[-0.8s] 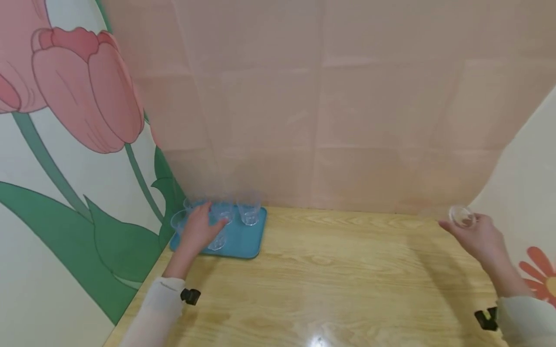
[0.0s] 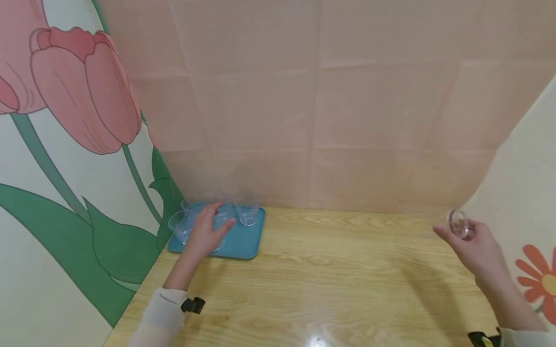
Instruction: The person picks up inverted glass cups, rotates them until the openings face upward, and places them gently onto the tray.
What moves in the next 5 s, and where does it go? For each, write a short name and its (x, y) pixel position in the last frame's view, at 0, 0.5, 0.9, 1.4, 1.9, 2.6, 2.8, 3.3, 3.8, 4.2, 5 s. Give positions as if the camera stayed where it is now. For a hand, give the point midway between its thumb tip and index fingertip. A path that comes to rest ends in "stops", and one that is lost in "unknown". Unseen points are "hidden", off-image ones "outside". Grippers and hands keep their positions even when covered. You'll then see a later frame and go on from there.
clear glass cup: (433, 222) (427, 230) (407, 236) (381, 243) (359, 247) (336, 245) (331, 246) (321, 245) (314, 245) (309, 243) (294, 239)
left hand: (239, 212) (249, 214) (258, 217) (277, 227) (294, 237) (311, 243) (314, 244) (317, 244) (313, 242) (309, 241) (297, 236)

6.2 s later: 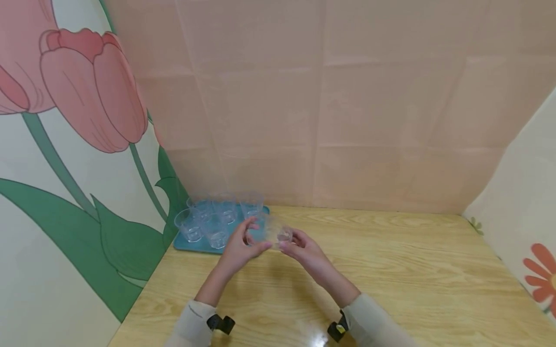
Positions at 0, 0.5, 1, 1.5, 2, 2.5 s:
clear glass cup: (268, 232) (257, 232) (248, 231) (245, 232) (242, 233) hidden
left hand: (273, 229) (264, 228) (257, 226) (253, 226) (250, 228) unknown
right hand: (293, 236) (285, 234) (280, 235) (276, 237) (273, 244) unknown

